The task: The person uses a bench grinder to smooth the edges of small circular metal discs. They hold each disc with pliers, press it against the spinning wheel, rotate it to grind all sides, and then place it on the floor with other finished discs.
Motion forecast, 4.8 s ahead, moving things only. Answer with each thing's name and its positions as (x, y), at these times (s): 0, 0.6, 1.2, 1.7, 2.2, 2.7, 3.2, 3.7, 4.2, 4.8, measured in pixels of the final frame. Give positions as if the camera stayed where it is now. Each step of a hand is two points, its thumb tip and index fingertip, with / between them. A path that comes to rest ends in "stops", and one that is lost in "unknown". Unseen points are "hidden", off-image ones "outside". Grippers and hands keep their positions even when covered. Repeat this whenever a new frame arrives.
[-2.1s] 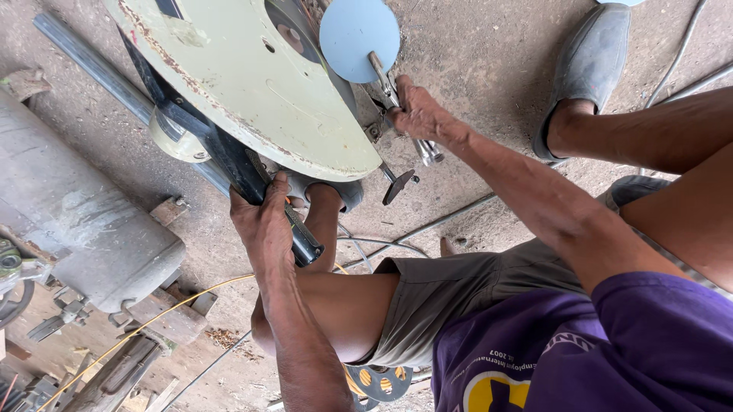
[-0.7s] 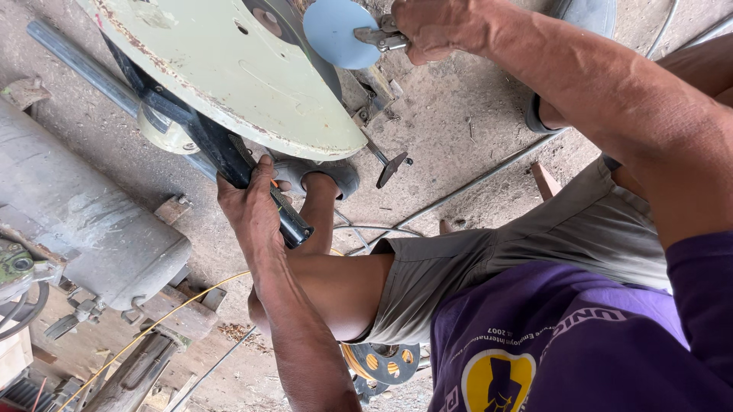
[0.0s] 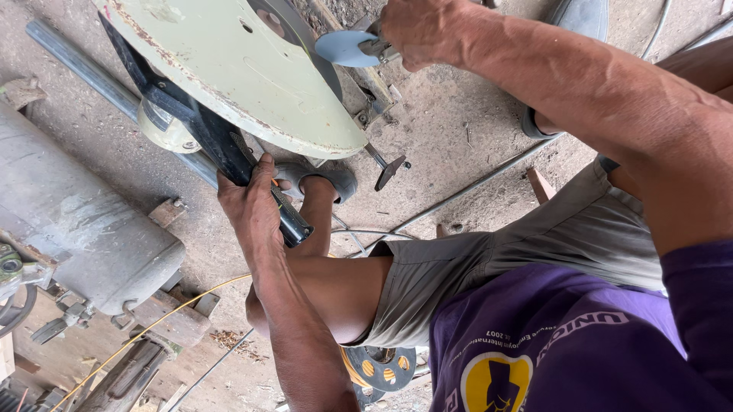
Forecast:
light blue metal disc: (352, 48) (353, 29) outside (343, 26) (346, 34) (350, 36) (352, 42) (353, 48) (350, 54) (348, 60)
silver locking pliers: (387, 48) (420, 64) (391, 76) (367, 100) (381, 100) (407, 84) (420, 55) (415, 25) (398, 72) (382, 115)
right hand: (417, 57)/(416, 41) (412, 83)/(421, 57) (381, 86)/(387, 75) (364, 107)/(375, 93) (374, 107)/(376, 106) (413, 95)/(410, 87) (424, 71)/(420, 62) (428, 34)/(428, 26) unknown

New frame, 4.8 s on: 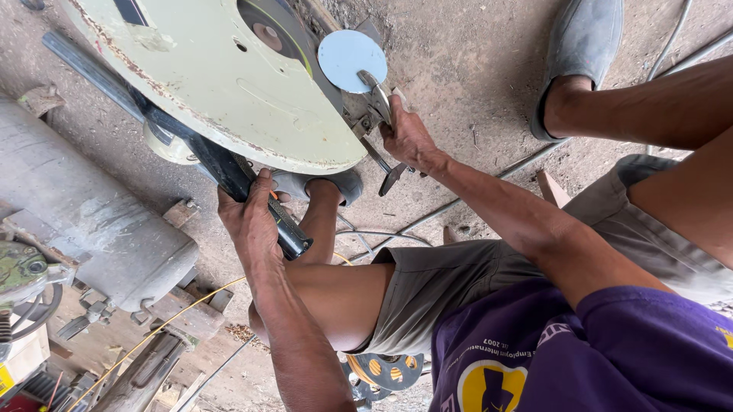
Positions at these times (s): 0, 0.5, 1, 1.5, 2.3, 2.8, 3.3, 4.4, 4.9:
light blue metal disc: (352, 61) (356, 90) (327, 71) (351, 79) (351, 43) (347, 78) (333, 67) (344, 39) (346, 55)
silver locking pliers: (387, 116) (408, 129) (385, 123) (402, 124) (396, 99) (414, 107) (390, 107) (381, 101) (401, 98)
right hand: (388, 127)/(391, 111) (395, 148)/(392, 132) (376, 147)/(374, 134) (397, 143)/(394, 129) (387, 109)/(383, 85) (404, 121)/(396, 114) (393, 109)/(385, 108) (375, 106)/(373, 101) (401, 111)/(402, 103)

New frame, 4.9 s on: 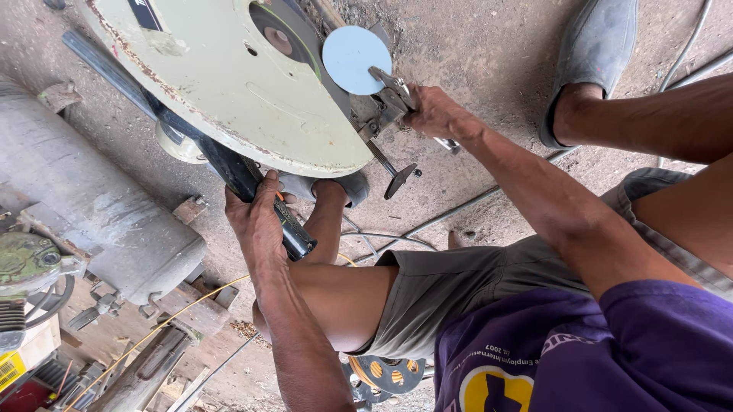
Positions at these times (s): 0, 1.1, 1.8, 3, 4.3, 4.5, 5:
light blue metal disc: (356, 61) (352, 35) (372, 35) (364, 80) (391, 52) (384, 50) (384, 41)
silver locking pliers: (410, 104) (399, 88) (418, 90) (413, 117) (442, 84) (440, 81) (425, 105)
right hand: (409, 117)/(411, 108) (411, 101)/(412, 82) (427, 98)/(432, 85) (421, 137)/(425, 116) (438, 92)/(440, 81) (431, 94)/(435, 71) (409, 94)/(402, 84)

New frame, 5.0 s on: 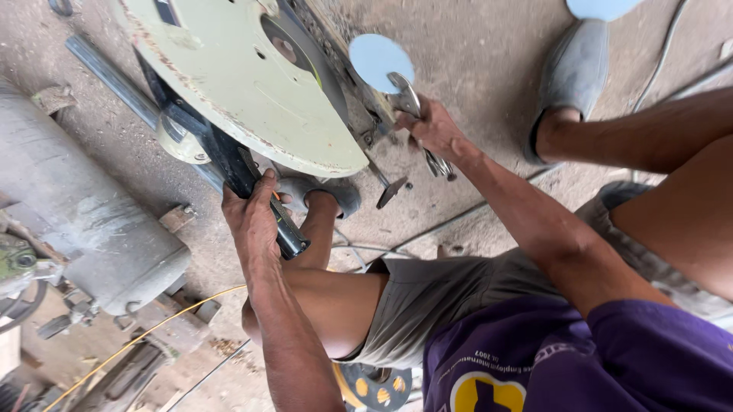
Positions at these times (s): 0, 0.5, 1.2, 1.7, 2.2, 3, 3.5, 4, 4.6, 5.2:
light blue metal disc: (381, 63) (358, 93) (363, 89) (366, 80) (357, 81) (382, 79) (402, 39) (368, 87) (347, 80) (351, 91)
silver locking pliers: (418, 124) (402, 143) (404, 136) (402, 133) (391, 135) (435, 137) (450, 115) (406, 145) (376, 140) (384, 144)
left hand: (271, 171)/(255, 169) (271, 175)/(256, 174) (273, 172)/(259, 171) (273, 172)/(259, 171) (274, 173)/(258, 171) (277, 163)/(261, 162) (279, 159)/(263, 155) (275, 168)/(260, 166) (272, 175)/(255, 171) (270, 174)/(255, 170)
right hand: (403, 112)/(397, 104) (381, 140)/(380, 123) (388, 136)/(389, 122) (388, 130)/(390, 114) (379, 126)/(381, 114) (417, 145)/(420, 139) (431, 114)/(437, 112) (386, 143)/(386, 127) (367, 136)/(363, 123) (372, 140)/(369, 125)

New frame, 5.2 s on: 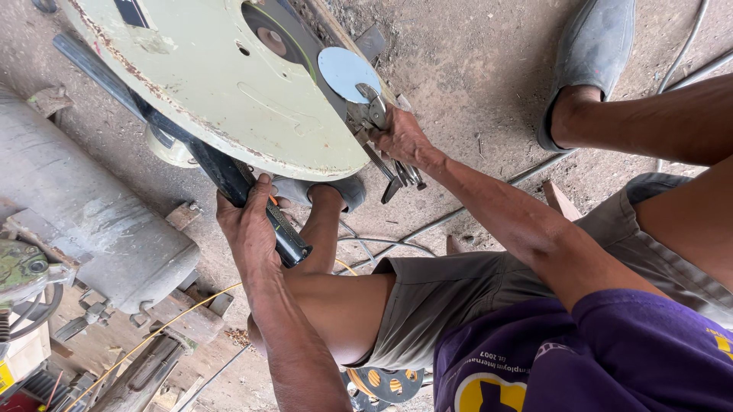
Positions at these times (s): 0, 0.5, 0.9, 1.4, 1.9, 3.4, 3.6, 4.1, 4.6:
light blue metal disc: (349, 76) (355, 83) (369, 38) (347, 30) (355, 38) outside outside outside outside
silver locking pliers: (387, 132) (404, 131) (422, 98) (370, 94) (391, 99) outside (452, 36) (458, 79) (442, 57)
left hand: (265, 174)/(251, 170) (265, 172)/(252, 171) (266, 172)/(251, 169) (268, 173)/(254, 173) (267, 171)/(251, 169) (270, 159)/(256, 158) (271, 154)/(258, 154) (270, 150)/(255, 148) (269, 156)/(256, 152)
right hand: (374, 128)/(371, 112) (384, 138)/(385, 126) (407, 109)/(396, 81) (377, 110)/(379, 62) (400, 111)/(388, 71) (431, 26)/outside (428, 56)/(431, 19) (443, 111)/(424, 80) (412, 62)/(412, 27)

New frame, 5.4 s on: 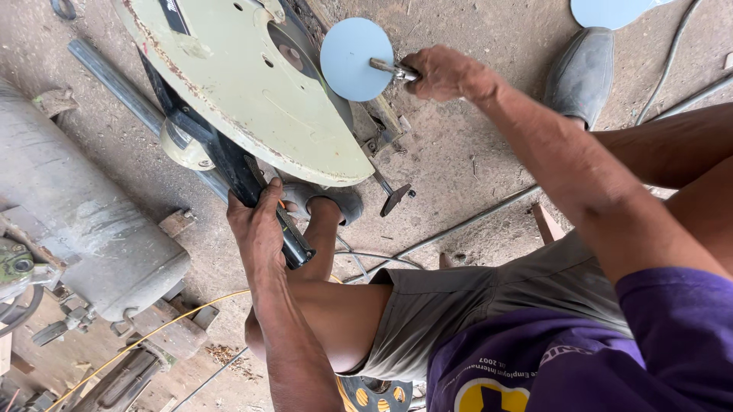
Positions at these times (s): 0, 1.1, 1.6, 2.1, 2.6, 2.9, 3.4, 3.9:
light blue metal disc: (357, 59) hidden (361, 70) (375, 105) outside outside (389, 172) (410, 186)
silver locking pliers: (410, 74) hidden (438, 48) (445, 79) (426, 50) (424, 68) (481, 186) (494, 205)
left hand: (278, 179)/(262, 175) (277, 183)/(261, 178) (278, 183)/(260, 179) (279, 182)/(262, 179) (280, 157)/(272, 160) (256, 135)/(232, 151) (304, 217)/(318, 165) (340, 222)/(343, 189)

